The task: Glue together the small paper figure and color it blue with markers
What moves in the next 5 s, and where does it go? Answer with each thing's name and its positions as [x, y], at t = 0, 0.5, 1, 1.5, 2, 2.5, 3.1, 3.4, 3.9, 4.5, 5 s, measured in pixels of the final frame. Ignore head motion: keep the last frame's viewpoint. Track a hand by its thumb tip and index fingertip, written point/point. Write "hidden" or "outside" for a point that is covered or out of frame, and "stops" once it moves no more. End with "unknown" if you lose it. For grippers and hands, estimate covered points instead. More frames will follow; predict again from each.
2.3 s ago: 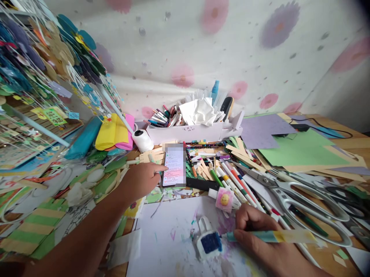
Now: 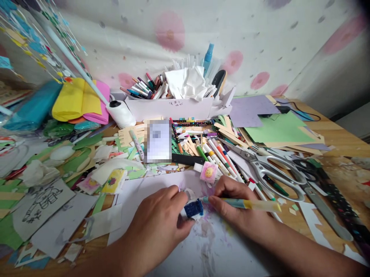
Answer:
yellow-stained strip of tape: [261, 205] [265, 203] [265, 200] [267, 200] [266, 202] [266, 202] [265, 198] [266, 199] [266, 200] [267, 199] [271, 196]
left hand: [186, 219]/[183, 214] [186, 222]/[184, 214] [184, 220]/[186, 214] [184, 220]/[186, 214] [184, 220]/[186, 214] [184, 220]/[185, 214] [184, 222]/[185, 214] [183, 223]/[185, 215] [184, 223]/[185, 212] [182, 222]/[185, 215] [162, 186]/[169, 189]

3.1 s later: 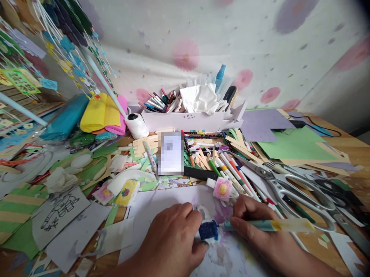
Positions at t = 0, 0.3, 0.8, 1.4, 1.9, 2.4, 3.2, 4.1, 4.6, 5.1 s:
yellow-stained strip of tape: [292, 225] [293, 226] [293, 227] [294, 226] [298, 223] [296, 223] [295, 223] [295, 224] [299, 229] [288, 226]
left hand: [198, 243]/[198, 233] [197, 244]/[198, 234] [197, 244]/[198, 232] [196, 243]/[198, 235] [176, 200]/[182, 204] [149, 171]/[154, 161] [153, 166]/[160, 153] [158, 178]/[171, 169] [198, 248]/[199, 213] [194, 239]/[197, 226]

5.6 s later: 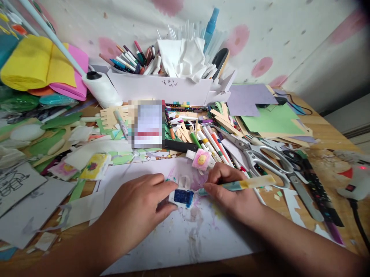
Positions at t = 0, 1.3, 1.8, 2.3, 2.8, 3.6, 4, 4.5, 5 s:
light blue marker: [223, 188] [220, 191] [220, 192] [216, 192] [218, 190] [221, 187] [222, 190] [222, 193] [221, 195]
yellow-stained strip of tape: [257, 182] [255, 186] [255, 186] [251, 193] [253, 189] stops
left hand: [168, 201]/[175, 193] [169, 199]/[181, 190] [170, 199]/[182, 190] [170, 195]/[182, 185] [173, 197]/[186, 192] [170, 193]/[181, 189] stops
right hand: [205, 185]/[217, 192] [201, 187]/[215, 195] [201, 189]/[215, 196] [199, 188]/[211, 196] [200, 186]/[212, 194] [202, 185]/[217, 192] [202, 187]/[218, 194] [203, 191]/[218, 198] [204, 193]/[219, 201]

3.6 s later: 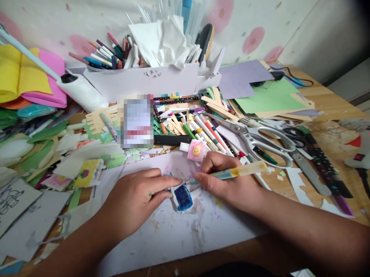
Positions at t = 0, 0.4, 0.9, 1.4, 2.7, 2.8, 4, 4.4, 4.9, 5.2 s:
small blue and white paper figure: [182, 198] [182, 198] [182, 198] [182, 198] [174, 192] [175, 193] [176, 190] stops
light blue marker: [216, 176] [217, 179] [217, 183] [217, 184] [220, 177] [216, 181] [212, 182] [210, 178] [212, 176] [215, 176]
yellow-stained strip of tape: [249, 169] [249, 169] [250, 173] [249, 171] [253, 168] [251, 174] [252, 180] [249, 177] [247, 174] [247, 167]
left hand: [168, 189]/[179, 183] [168, 188]/[180, 182] [168, 188]/[180, 182] [168, 189]/[180, 182] [170, 201]/[176, 183] [174, 196]/[176, 187] [173, 191]/[171, 193] [173, 191]/[172, 191] [173, 192]/[172, 191] [171, 191]/[174, 187]
right hand: [196, 177]/[212, 182] [197, 179]/[213, 184] [197, 183]/[214, 188] [198, 185]/[215, 190] [200, 180]/[214, 181] [197, 181]/[211, 184] [194, 183]/[209, 188] [193, 178]/[207, 184] [195, 174]/[209, 181] [196, 175]/[210, 181]

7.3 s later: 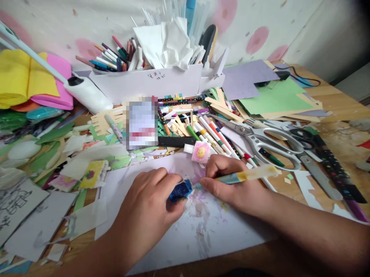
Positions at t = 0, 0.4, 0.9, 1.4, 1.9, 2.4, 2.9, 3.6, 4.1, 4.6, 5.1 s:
yellow-stained strip of tape: [257, 172] [254, 172] [253, 176] [257, 159] [260, 163] [263, 175] [258, 178] [262, 173] [261, 172] [261, 177] [256, 175]
left hand: [176, 194]/[180, 188] [176, 194]/[181, 189] [176, 194]/[180, 188] [171, 197]/[185, 190] [180, 209]/[165, 196] [182, 204]/[182, 183] [181, 201]/[179, 190] stops
right hand: [201, 181]/[219, 184] [200, 177]/[216, 181] [198, 181]/[214, 185] [204, 175]/[220, 179] [201, 173]/[216, 176] [203, 179]/[216, 184] [201, 178]/[217, 185] [202, 180]/[220, 187] [203, 177]/[220, 183] [202, 184]/[221, 190] [202, 175]/[218, 183]

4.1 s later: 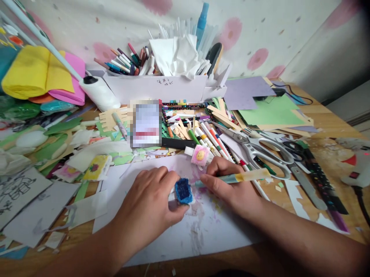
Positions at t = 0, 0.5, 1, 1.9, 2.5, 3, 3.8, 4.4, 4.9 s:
small blue and white paper figure: [183, 192] [183, 191] [183, 192] [183, 195] [178, 209] stops
light blue marker: [219, 181] [219, 187] [215, 179] [221, 188] [261, 136] [252, 139] [244, 154] [247, 148] [235, 155]
yellow-stained strip of tape: [253, 175] [252, 180] [248, 178] [249, 182] [243, 218] [243, 218] [243, 218] [243, 218] hidden
left hand: [177, 199]/[176, 190] [177, 199]/[176, 190] [177, 200]/[176, 190] [179, 202]/[176, 189] [73, 129]/[86, 126] [66, 130]/[88, 126] [69, 137]/[92, 133] [70, 133]/[91, 128] [7, 124]/[21, 117]
right hand: [201, 177]/[216, 184] [200, 183]/[217, 190] [200, 175]/[214, 184] [201, 187]/[216, 191] [276, 126]/[264, 131] [291, 115]/[260, 109] [273, 122]/[235, 116] [274, 121]/[237, 116] [258, 125]/[226, 119]

